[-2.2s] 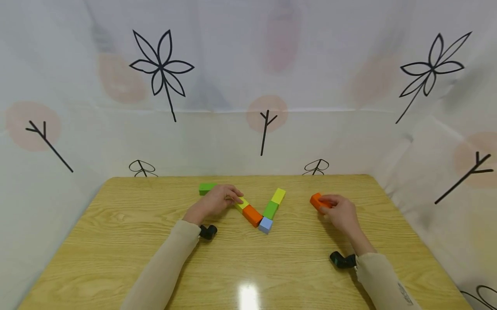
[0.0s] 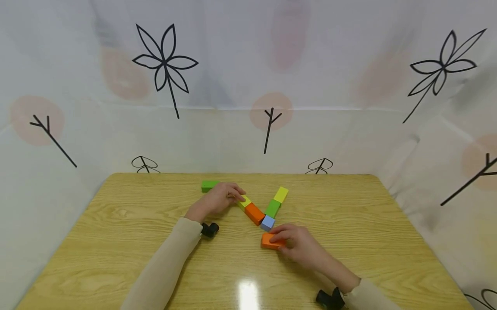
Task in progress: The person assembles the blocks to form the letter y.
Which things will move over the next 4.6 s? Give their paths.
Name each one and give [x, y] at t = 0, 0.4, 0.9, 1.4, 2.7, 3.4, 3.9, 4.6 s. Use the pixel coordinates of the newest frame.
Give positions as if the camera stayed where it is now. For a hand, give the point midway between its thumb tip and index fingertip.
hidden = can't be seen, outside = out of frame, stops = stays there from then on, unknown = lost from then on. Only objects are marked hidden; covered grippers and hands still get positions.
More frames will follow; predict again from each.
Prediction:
orange rectangular block: [272, 242] [268, 245] [263, 243] [263, 242] [261, 237] stops
right hand: [282, 247] [276, 248] [275, 244] [277, 243] [275, 236] [281, 221] [287, 198] [285, 197]

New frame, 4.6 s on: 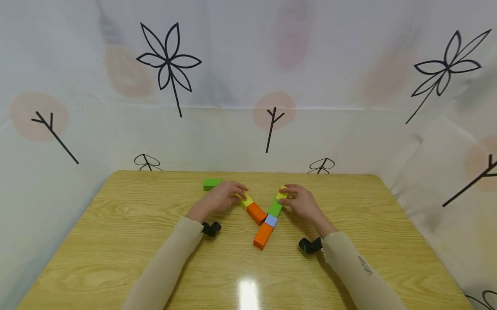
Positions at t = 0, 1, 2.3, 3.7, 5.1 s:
green rectangular block: [213, 184] [213, 185] [220, 196] [241, 243] [253, 255]
left hand: [249, 201] [223, 187] [229, 198] [251, 248] [262, 254]

